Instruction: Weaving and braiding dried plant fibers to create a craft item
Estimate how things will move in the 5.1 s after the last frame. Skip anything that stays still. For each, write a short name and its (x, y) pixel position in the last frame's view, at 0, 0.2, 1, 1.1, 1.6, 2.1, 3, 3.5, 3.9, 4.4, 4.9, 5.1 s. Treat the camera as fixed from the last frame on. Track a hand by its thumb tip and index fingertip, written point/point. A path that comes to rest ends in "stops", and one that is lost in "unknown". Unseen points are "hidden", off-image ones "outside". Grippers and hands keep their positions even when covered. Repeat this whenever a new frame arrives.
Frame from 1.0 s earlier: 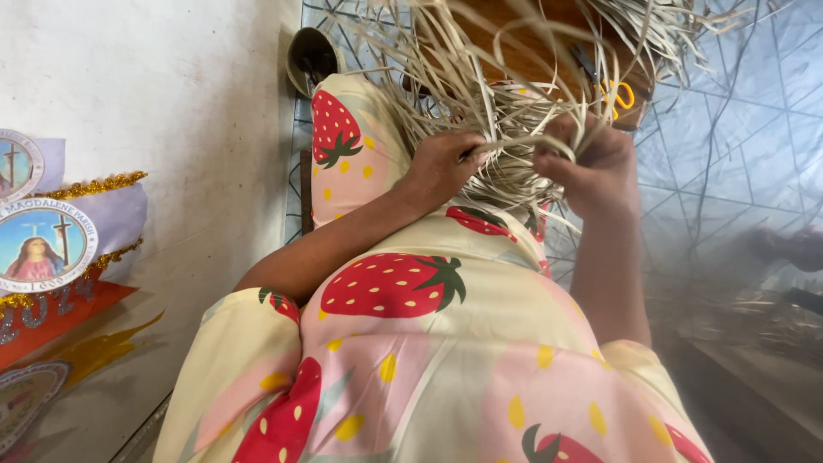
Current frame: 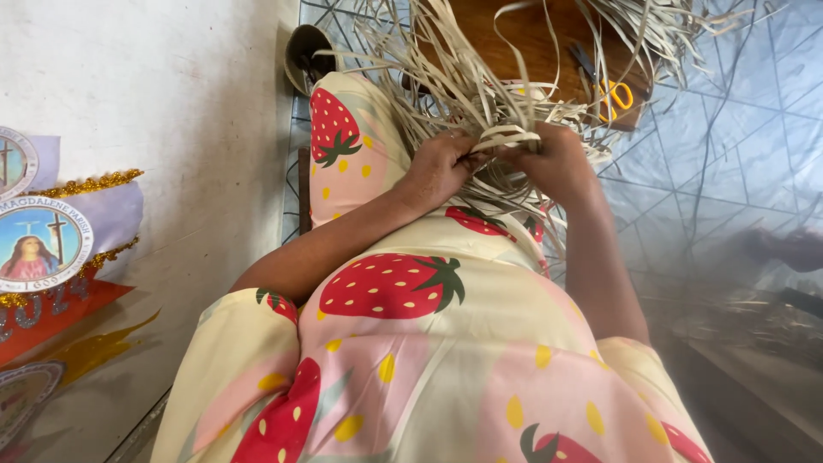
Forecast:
left hand: (486, 151)/(484, 150) (484, 154)/(476, 156) (487, 150)/(486, 152) (487, 152)/(485, 152) (488, 153)/(488, 157) (483, 161)/(484, 160) (478, 157)/(475, 151) (474, 160)/(476, 154) (477, 160)/(468, 153) (461, 160)/(471, 156) (468, 156)/(471, 152) (474, 152)/(478, 138)
right hand: (500, 155)/(516, 149) (489, 147)/(502, 143) (497, 176)/(490, 181) (487, 173)/(485, 180) (500, 170)/(497, 167) (526, 164)/(526, 156) (495, 156)/(505, 146) (505, 169)/(515, 150) (478, 149)/(492, 144) (500, 153)/(506, 152) unknown

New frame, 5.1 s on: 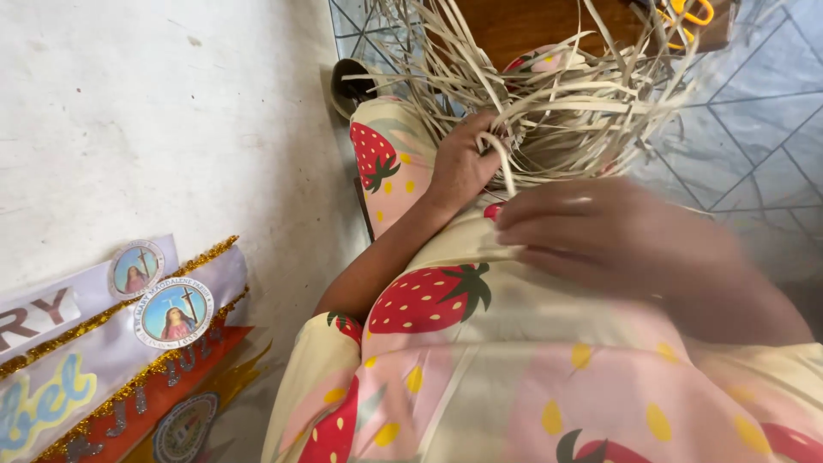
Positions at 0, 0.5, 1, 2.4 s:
partly woven bundle of dried palm strips: (538, 123) (556, 87) (528, 92) (551, 99)
left hand: (508, 142)/(508, 128) (529, 91)/(533, 76) (407, 37)/(419, 42) (529, 110)/(488, 124)
right hand: (521, 230)/(516, 213) (496, 201)/(502, 177) (515, 170)/(537, 161) (582, 101)/(585, 88)

